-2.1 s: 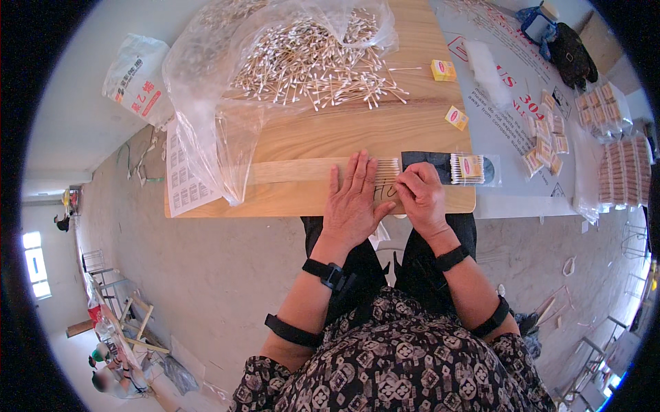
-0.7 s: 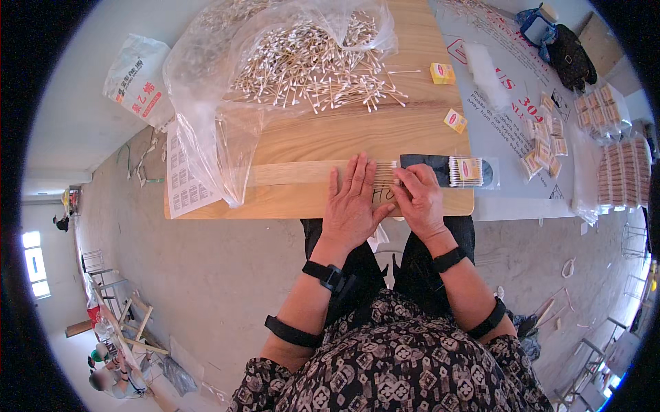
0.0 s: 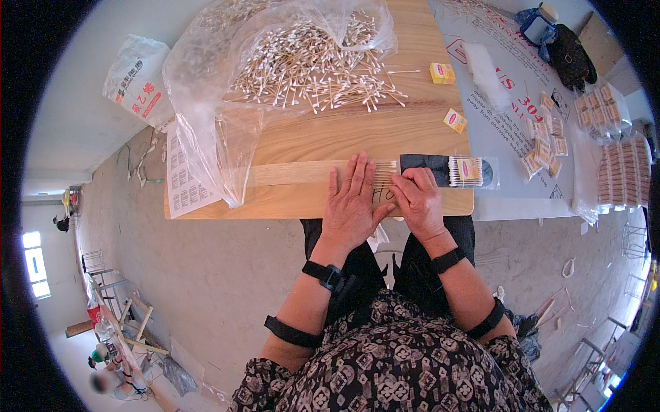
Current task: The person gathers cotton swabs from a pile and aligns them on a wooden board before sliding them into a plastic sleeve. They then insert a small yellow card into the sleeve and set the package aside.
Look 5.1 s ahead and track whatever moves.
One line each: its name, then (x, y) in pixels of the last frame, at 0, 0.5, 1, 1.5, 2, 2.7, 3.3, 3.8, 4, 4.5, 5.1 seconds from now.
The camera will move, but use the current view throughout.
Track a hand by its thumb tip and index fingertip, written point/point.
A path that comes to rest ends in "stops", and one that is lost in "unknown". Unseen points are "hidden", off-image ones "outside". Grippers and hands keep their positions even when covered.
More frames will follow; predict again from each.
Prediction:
small bunch of cotton swabs: hidden hidden hidden hidden hidden (332, 109) (370, 141) (372, 150) (369, 152) (369, 152) hidden
right hand: (395, 189)/(395, 177) (393, 188)/(395, 169) (392, 187)/(397, 167) (390, 188)/(393, 170) (391, 191)/(397, 167) (393, 190)/(398, 170) (393, 187)/(398, 170) (395, 187)/(398, 170) (395, 188)/(398, 170) (395, 187)/(400, 170) (412, 156)/(409, 140)

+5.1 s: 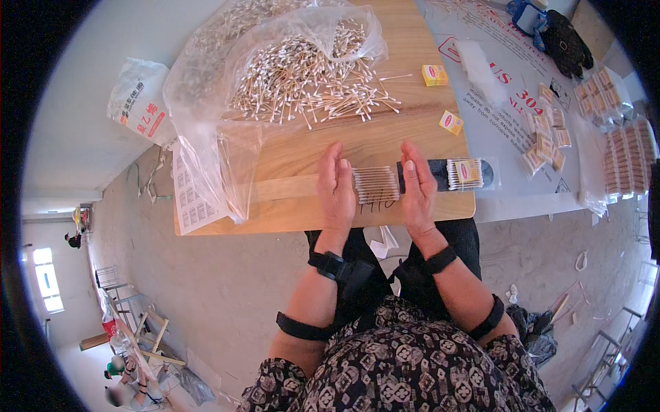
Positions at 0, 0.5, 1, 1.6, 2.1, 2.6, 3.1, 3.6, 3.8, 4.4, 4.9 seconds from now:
row of cotton swabs: (376, 183) (377, 185) (379, 185) (384, 187) (387, 180) (390, 180) (387, 182) (388, 184) (387, 183) (388, 184) (401, 178)
left hand: (347, 160)/(343, 145) (379, 197)/(364, 162) (389, 207)/(369, 170) (391, 216)/(376, 174) (395, 214)/(380, 171) (395, 210)/(381, 170) (366, 169)/(355, 149) (392, 208)/(379, 169) (393, 208)/(379, 169) (398, 215)/(378, 173) (412, 214)/(390, 170)
right hand: (410, 163)/(406, 146) (393, 192)/(386, 168) (396, 200)/(387, 175) (384, 227)/(388, 176) (453, 191)/(473, 151) (411, 178)/(418, 149) (404, 165)/(401, 145) (403, 201)/(394, 179) (402, 201)/(395, 178) (398, 212)/(397, 178) (409, 214)/(407, 172)

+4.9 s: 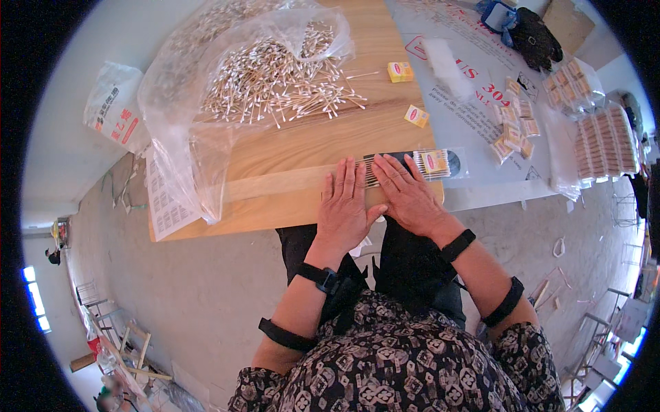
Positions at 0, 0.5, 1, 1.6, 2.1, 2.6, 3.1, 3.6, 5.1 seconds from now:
row of cotton swabs: (369, 172) (378, 169) (381, 169) (378, 168) (375, 170) (376, 171) (377, 171) (380, 170) (406, 167)
left hand: (382, 207)/(358, 165) (387, 204)/(368, 162) (395, 201)/(370, 159) (373, 173)/(344, 144) (353, 154)/(344, 134) (379, 198)/(366, 158) (388, 200)/(368, 159) (386, 203)/(369, 159) (391, 150)/(375, 131)
right hand: (379, 207)/(375, 166) (390, 169)/(398, 137) (398, 154)/(392, 135) (409, 172)/(410, 145) (393, 161)/(395, 139) (389, 187)/(382, 166) (388, 188)/(384, 166) (422, 167)/(427, 140) (442, 149)/(435, 148)

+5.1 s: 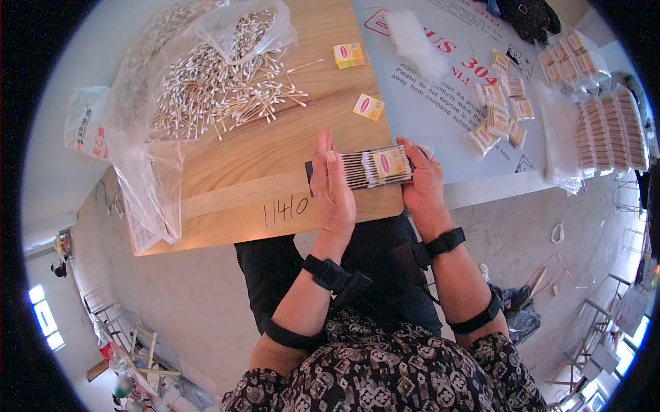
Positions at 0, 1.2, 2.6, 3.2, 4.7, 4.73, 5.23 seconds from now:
row of cotton swabs: (357, 170) (383, 166) hidden hidden hidden hidden hidden
left hand: (335, 153)/(321, 130) (335, 148)/(340, 131) (292, 165)/(287, 151) (253, 179)/(243, 165) (287, 194)/(276, 165) (288, 195)/(277, 165) (292, 199)/(279, 172)
right hand: (408, 142)/(400, 140) (411, 144)/(399, 143) (437, 156)/(438, 153) (279, 109)/(292, 97) (299, 140)/(306, 138) (297, 133)/(306, 132) (308, 147)/(312, 145)

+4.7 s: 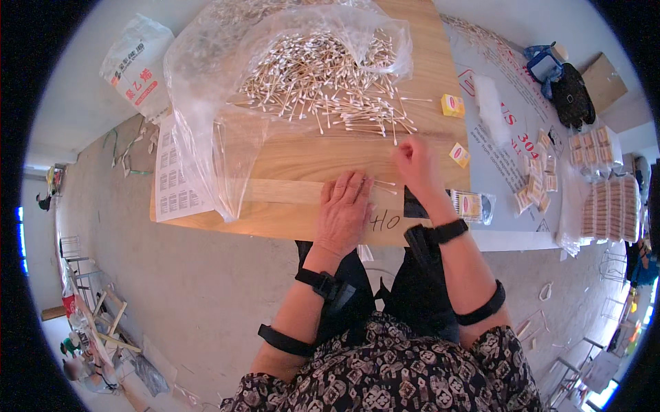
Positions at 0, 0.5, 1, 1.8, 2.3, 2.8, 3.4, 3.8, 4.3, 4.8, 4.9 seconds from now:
pair of cotton swabs: hidden hidden hidden hidden hidden hidden hidden hidden hidden (376, 143) (373, 159)
right hand: (392, 155)/(398, 156) (397, 170)/(401, 169) (385, 140)/(394, 142) (398, 168)/(401, 166) (394, 148)/(394, 144) (395, 181)/(396, 175) (389, 194)/(391, 188) (390, 186)/(392, 181) (387, 134)/(392, 135) (390, 148)/(398, 155) (390, 164)/(396, 166)

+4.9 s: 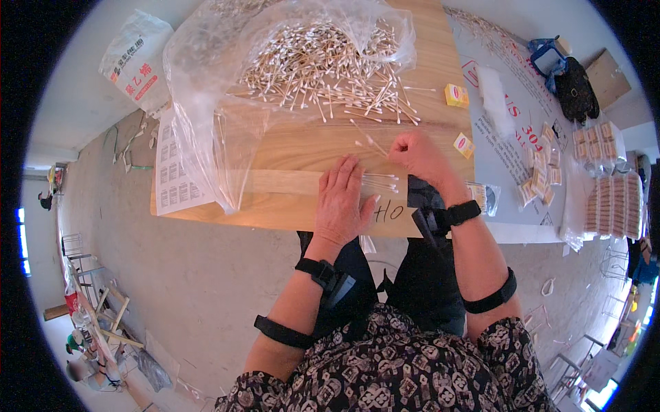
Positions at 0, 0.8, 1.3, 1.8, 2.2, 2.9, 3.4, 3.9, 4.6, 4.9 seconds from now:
left hand: (371, 198)/(361, 165) (371, 198)/(362, 164) (370, 197)/(363, 167) (367, 199)/(361, 170) (368, 199)/(360, 171) (366, 199)/(359, 172) (348, 175)/(338, 155) (364, 193)/(352, 161) unknown
right hand: (392, 155)/(397, 156) (359, 151)/(365, 151) (364, 139)/(373, 138) (396, 186)/(397, 179) (394, 194)/(395, 183) (392, 192)/(393, 176) (402, 177)/(400, 162) (396, 191)/(397, 177) (386, 195)/(388, 185) (386, 194)/(387, 185)

